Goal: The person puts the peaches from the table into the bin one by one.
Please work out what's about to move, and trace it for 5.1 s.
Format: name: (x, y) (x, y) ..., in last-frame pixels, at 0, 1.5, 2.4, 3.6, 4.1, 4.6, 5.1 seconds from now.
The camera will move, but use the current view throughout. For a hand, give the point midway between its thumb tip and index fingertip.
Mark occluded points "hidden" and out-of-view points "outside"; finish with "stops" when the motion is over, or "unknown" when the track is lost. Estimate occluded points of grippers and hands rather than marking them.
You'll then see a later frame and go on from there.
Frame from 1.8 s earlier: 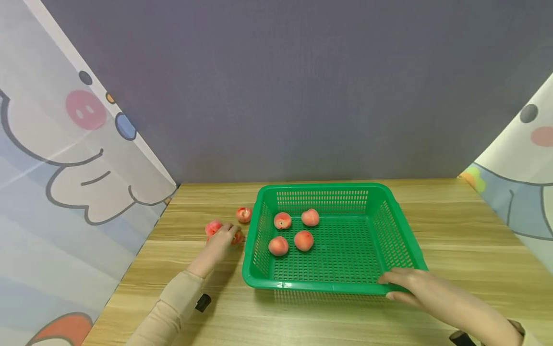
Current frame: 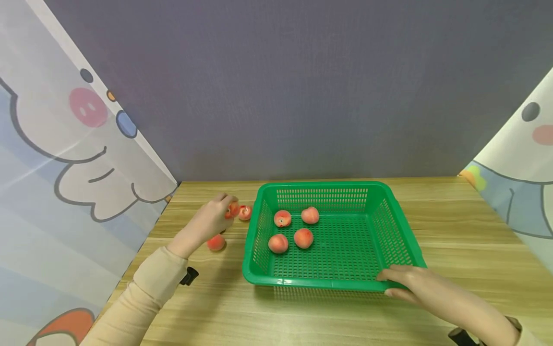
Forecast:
pink-red peach: (231, 210) (317, 201) (335, 209) (332, 214) (331, 216) stops
left hand: (230, 212) (318, 205) (340, 213) stops

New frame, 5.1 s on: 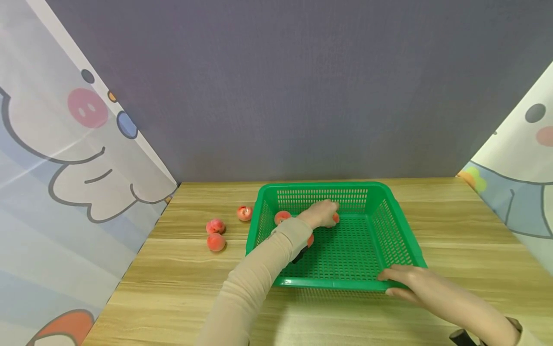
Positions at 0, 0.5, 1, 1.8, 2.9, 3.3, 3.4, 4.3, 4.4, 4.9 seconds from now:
left hand: (340, 218) (342, 220) (345, 220) (344, 217) (285, 201) (258, 203) (250, 204) (228, 228) (227, 231) (222, 239)

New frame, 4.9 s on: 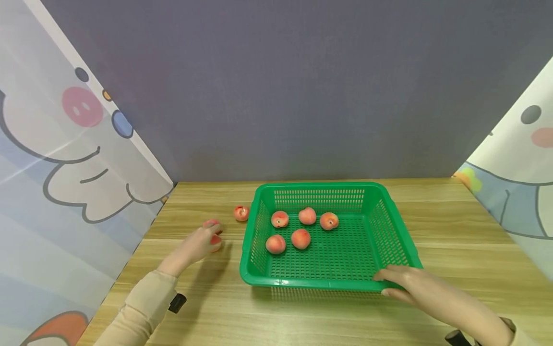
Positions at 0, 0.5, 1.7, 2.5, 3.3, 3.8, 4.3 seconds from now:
pink-red peach: (213, 242) (213, 242) (214, 242) (216, 242) (221, 229) (227, 219) (237, 210)
left hand: (218, 239) (217, 243) (211, 247) (216, 248) (218, 236) (224, 225) (236, 218)

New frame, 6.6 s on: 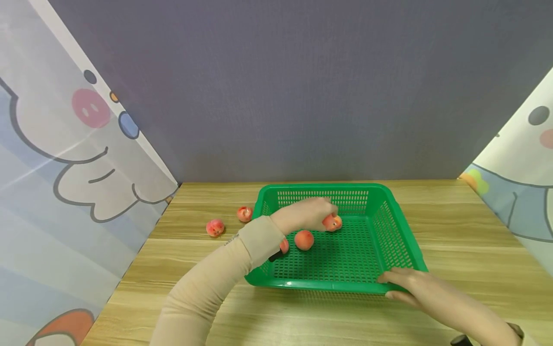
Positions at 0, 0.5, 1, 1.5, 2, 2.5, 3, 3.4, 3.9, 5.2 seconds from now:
pink-red peach: (326, 221) (330, 229) (331, 235) (331, 240) (331, 243) stops
left hand: (328, 228) (334, 234) (332, 237) (333, 241) (334, 248) (334, 249) (336, 250) (337, 252) (342, 251) (319, 224)

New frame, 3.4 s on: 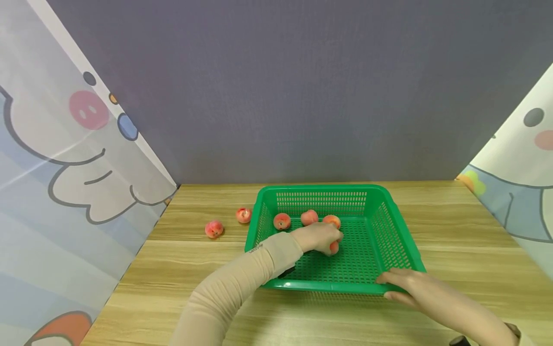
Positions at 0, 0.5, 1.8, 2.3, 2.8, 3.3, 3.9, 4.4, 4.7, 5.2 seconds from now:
left hand: (336, 253) (341, 252) (318, 225) (302, 214) (275, 204) (250, 205) (225, 215) (215, 223) (215, 227) (214, 231)

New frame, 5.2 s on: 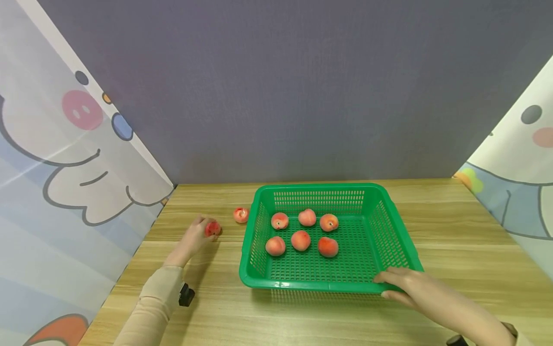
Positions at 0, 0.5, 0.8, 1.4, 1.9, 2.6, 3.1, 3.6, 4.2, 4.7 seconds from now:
pink-red peach: (212, 229) (212, 229) (211, 229) (211, 228) (210, 225) (216, 218) (220, 212) (224, 207) (239, 199) (261, 193)
left hand: (210, 232) (209, 232) (209, 232) (209, 233) (207, 230) (214, 221) (219, 215) (223, 210) (238, 202) (263, 196)

